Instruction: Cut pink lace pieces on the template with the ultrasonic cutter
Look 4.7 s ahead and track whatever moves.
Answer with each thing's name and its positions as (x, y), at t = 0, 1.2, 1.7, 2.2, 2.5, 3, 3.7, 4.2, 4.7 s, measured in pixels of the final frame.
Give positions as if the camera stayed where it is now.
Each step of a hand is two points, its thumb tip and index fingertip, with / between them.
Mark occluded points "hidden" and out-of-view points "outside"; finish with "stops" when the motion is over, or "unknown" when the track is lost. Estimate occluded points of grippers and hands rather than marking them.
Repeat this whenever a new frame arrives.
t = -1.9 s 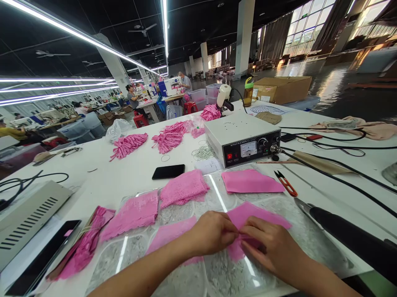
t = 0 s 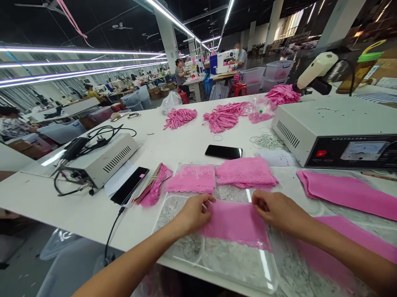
pink lace piece: (234, 223) (237, 224) (240, 218) (235, 205) stops
pink lace piece: (344, 247) (344, 247) (344, 247) (385, 244) (387, 240) (380, 234) (356, 236) (352, 237) (350, 236)
left hand: (205, 217)/(215, 204) (207, 214)/(219, 206) (233, 221)/(240, 221) (341, 249)/(362, 251) (365, 269)/(389, 255) (358, 280)/(381, 261) (341, 289)/(367, 265) (341, 292)/(365, 268) (343, 293)/(363, 268)

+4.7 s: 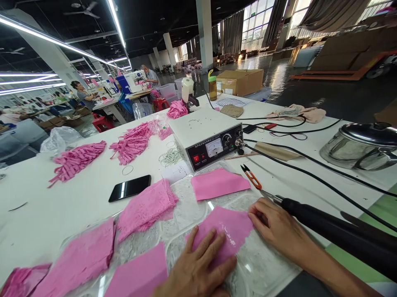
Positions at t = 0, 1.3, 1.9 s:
black ultrasonic cutter handpiece: (346, 236) hidden (365, 219)
left hand: outside/(234, 258) (230, 254)/(241, 231) (232, 254)/(242, 234)

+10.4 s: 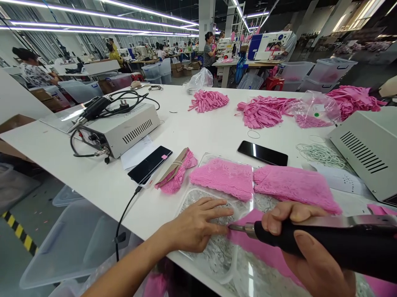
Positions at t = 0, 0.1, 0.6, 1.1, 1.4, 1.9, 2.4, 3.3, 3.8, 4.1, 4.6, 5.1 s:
black ultrasonic cutter handpiece: hidden (334, 243) (379, 226) (386, 223) (379, 221) (368, 222) (356, 224) (341, 234) outside outside outside outside
left hand: (209, 228)/(227, 235) (210, 228)/(227, 234) (217, 234)/(234, 227) (226, 254)/(235, 229) (227, 254)/(234, 230) (227, 255)/(233, 229) (229, 256)/(234, 230) (229, 254)/(234, 230) (227, 237)/(237, 232) (260, 236)/(268, 231) (254, 230)/(260, 220) (251, 230)/(259, 219)

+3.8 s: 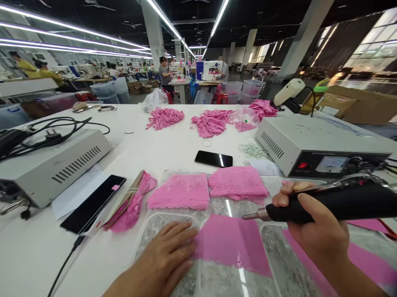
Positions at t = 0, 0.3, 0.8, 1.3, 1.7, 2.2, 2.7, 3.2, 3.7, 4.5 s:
black ultrasonic cutter handpiece: (332, 203) (328, 204) (305, 203) (307, 203) (328, 201) (327, 204) (378, 211) (391, 218) (384, 216) (386, 216)
left hand: (189, 260)/(199, 249) (217, 244)/(224, 236) (213, 240)/(218, 227) (212, 241)/(218, 227) (211, 241)/(218, 227) (210, 239)/(218, 226) (237, 243)/(244, 238) (254, 243)/(258, 231) (255, 243)/(264, 232) (257, 242)/(264, 237)
right hand: (295, 193)/(298, 191) (290, 193)/(291, 192) (269, 195)/(272, 195) (271, 195)/(272, 196) (289, 192)/(292, 193) (292, 194)/(294, 196) (335, 199)/(334, 200) (342, 201)/(336, 202) (335, 199)/(330, 200) (334, 201)/(332, 202)

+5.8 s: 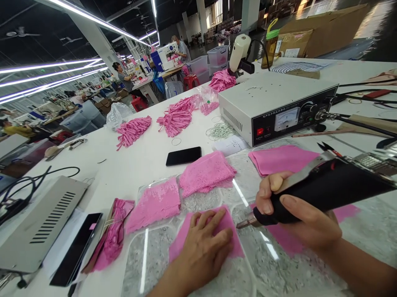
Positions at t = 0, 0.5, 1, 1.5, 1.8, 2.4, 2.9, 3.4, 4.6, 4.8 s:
black ultrasonic cutter handpiece: (326, 189) (318, 200) (312, 202) (383, 177) (368, 166) (345, 167) (339, 167) (363, 165) (377, 178) hidden
left hand: (226, 239)/(230, 235) (231, 246)/(232, 237) (231, 246)/(232, 237) (236, 249)/(239, 235) (292, 264)/(280, 240) (294, 248)/(278, 225) (296, 249)/(277, 226) (296, 258)/(282, 242) (301, 266)/(291, 254) (299, 264)/(292, 253)
right hand: (282, 194)/(279, 192) (278, 204)/(275, 201) (272, 206)/(269, 204) (320, 181)/(313, 176) (320, 170)/(316, 167) (302, 170)/(294, 172) (299, 169)/(295, 170) (322, 168)/(315, 167) (332, 190)/(326, 190) unknown

